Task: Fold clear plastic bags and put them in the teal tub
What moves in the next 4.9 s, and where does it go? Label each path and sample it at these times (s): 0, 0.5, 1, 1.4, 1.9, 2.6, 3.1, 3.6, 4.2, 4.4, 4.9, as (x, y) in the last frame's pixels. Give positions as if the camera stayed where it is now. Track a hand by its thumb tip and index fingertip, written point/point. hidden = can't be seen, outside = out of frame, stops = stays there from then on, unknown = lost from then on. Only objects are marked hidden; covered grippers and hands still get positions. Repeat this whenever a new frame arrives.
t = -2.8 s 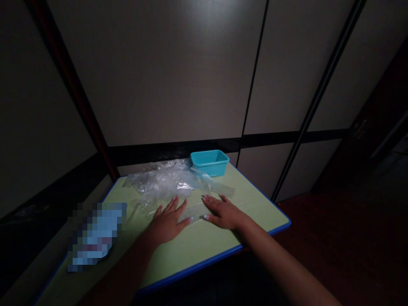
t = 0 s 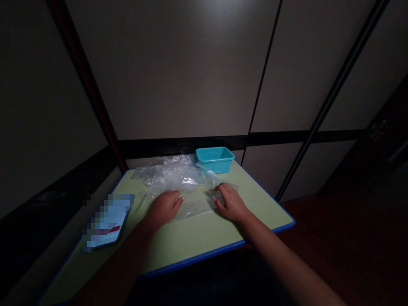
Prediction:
left hand: (182, 199)/(179, 204) (196, 213)/(194, 195) (192, 208)/(185, 192) (199, 208)/(196, 189) (202, 213)/(195, 197) (192, 209)/(185, 193) (191, 206)/(187, 189) (208, 229)/(209, 200) (212, 233)/(215, 202) (212, 231)/(214, 201) (212, 227)/(213, 204)
right hand: (216, 200)/(213, 192) (206, 216)/(201, 196) (205, 217)/(202, 197) (206, 213)/(204, 191) (210, 205)/(205, 192) (210, 206)/(208, 191) (210, 208)/(206, 190) (205, 215)/(202, 194) (206, 213)/(203, 196) (208, 211)/(206, 195) (212, 205)/(210, 189)

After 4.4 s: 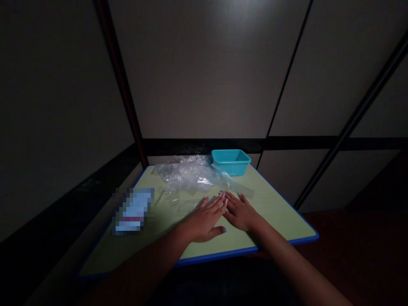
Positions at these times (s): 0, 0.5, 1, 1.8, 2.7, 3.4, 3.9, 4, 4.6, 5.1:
folded clear plastic bag: (205, 210) (206, 209) (209, 206) (211, 206) (209, 204) (216, 205) stops
left hand: (227, 232)/(229, 203) (226, 228)/(228, 206) (225, 219)/(225, 200) (218, 213)/(212, 197) (209, 208)/(205, 192) (211, 211)/(213, 196) (211, 217)/(215, 201) (211, 217)/(215, 201) (212, 216)/(215, 201) (212, 215)/(207, 197)
right hand: (222, 212)/(220, 197) (226, 207)/(225, 191) (223, 209)/(222, 194) (221, 212)/(220, 195) (221, 213)/(219, 195) (236, 191)/(233, 189) (232, 204)/(233, 199) (232, 204)/(233, 200) (234, 198)/(235, 200) (234, 197)/(230, 193)

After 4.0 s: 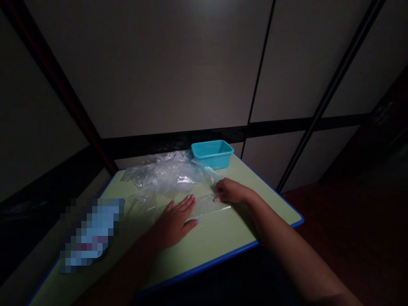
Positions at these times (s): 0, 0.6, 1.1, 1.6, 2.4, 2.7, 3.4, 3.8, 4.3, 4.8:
left hand: (195, 220)/(199, 201) (195, 219)/(198, 201) (195, 218)/(190, 198) (202, 221)/(194, 200) (206, 223)/(198, 200) (207, 224)/(198, 201) (210, 232)/(205, 205) (210, 232)/(205, 204) (210, 232)/(207, 207) (210, 232)/(208, 206)
right hand: (218, 201)/(219, 196) (219, 194)/(220, 196) (219, 193)/(214, 189) (216, 188)/(215, 183) (216, 168)/(209, 186) (217, 166)/(209, 190) (214, 184)/(203, 186) (218, 205)/(204, 190) (210, 206)/(205, 201) (205, 205)/(203, 200)

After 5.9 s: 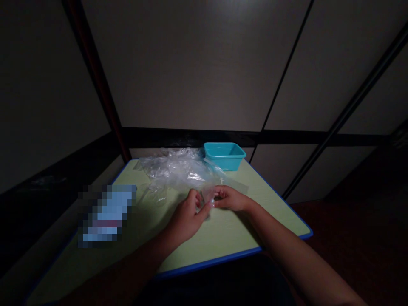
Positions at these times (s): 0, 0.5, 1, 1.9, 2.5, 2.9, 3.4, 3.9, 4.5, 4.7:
left hand: (209, 203)/(203, 204) (198, 189)/(193, 194) (202, 196)/(200, 194) (203, 195)/(201, 196) (210, 202)/(210, 206) (210, 203)/(210, 207) (212, 204)/(210, 215) (207, 201)/(207, 207) (210, 215)/(211, 205) (212, 214)/(210, 205)
right hand: (212, 208)/(209, 203) (207, 207)/(207, 203) (209, 194)/(211, 200) (210, 198)/(210, 197) (215, 194)/(215, 191) (214, 191)/(218, 193) (216, 188)/(217, 190) (215, 201)/(215, 199) (212, 201)/(213, 201) (210, 200)/(211, 201)

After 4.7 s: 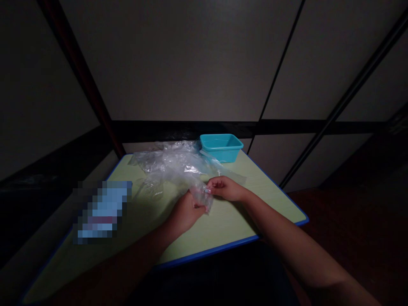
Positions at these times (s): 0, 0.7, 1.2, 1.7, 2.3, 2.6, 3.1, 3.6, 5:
folded clear plastic bag: (202, 197) (196, 196) (197, 197) (198, 197) (199, 200) (201, 201) (200, 198) (193, 196) (189, 194)
left hand: (209, 206)/(207, 197) (189, 185)/(186, 189) (187, 187)/(186, 187) (185, 186)/(187, 182) (194, 194)/(197, 182) (196, 202)/(200, 186) (200, 206)/(199, 187) (198, 201)/(192, 182) (216, 219)/(217, 190)
right hand: (207, 192)/(208, 193) (202, 191)/(202, 190) (205, 192)/(199, 187) (205, 193)/(197, 189) (203, 195)/(197, 194) (204, 197)/(197, 192) (208, 212)/(201, 186) (202, 212)/(195, 186) (205, 204)/(201, 182)

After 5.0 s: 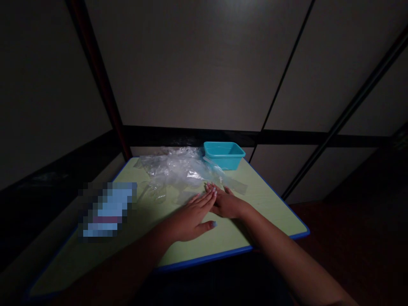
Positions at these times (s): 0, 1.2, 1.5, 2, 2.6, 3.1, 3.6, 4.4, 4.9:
folded clear plastic bag: (192, 198) (197, 200) (198, 201) (196, 201) (197, 200) (197, 204) (196, 202) (203, 204) (201, 204)
left hand: (217, 225)/(218, 196) (196, 204)/(194, 189) (195, 201)/(193, 189) (197, 204)/(190, 188) (197, 202)/(194, 186) (191, 185)/(192, 178) (183, 185)/(187, 180) (201, 207)/(205, 190) (205, 209)/(202, 188)
right hand: (206, 210)/(203, 187) (201, 212)/(200, 185) (204, 206)/(199, 186) (200, 217)/(199, 186) (203, 211)/(198, 189) (213, 188)/(210, 177) (206, 203)/(204, 188) (201, 219)/(200, 187) (201, 222)/(198, 188)

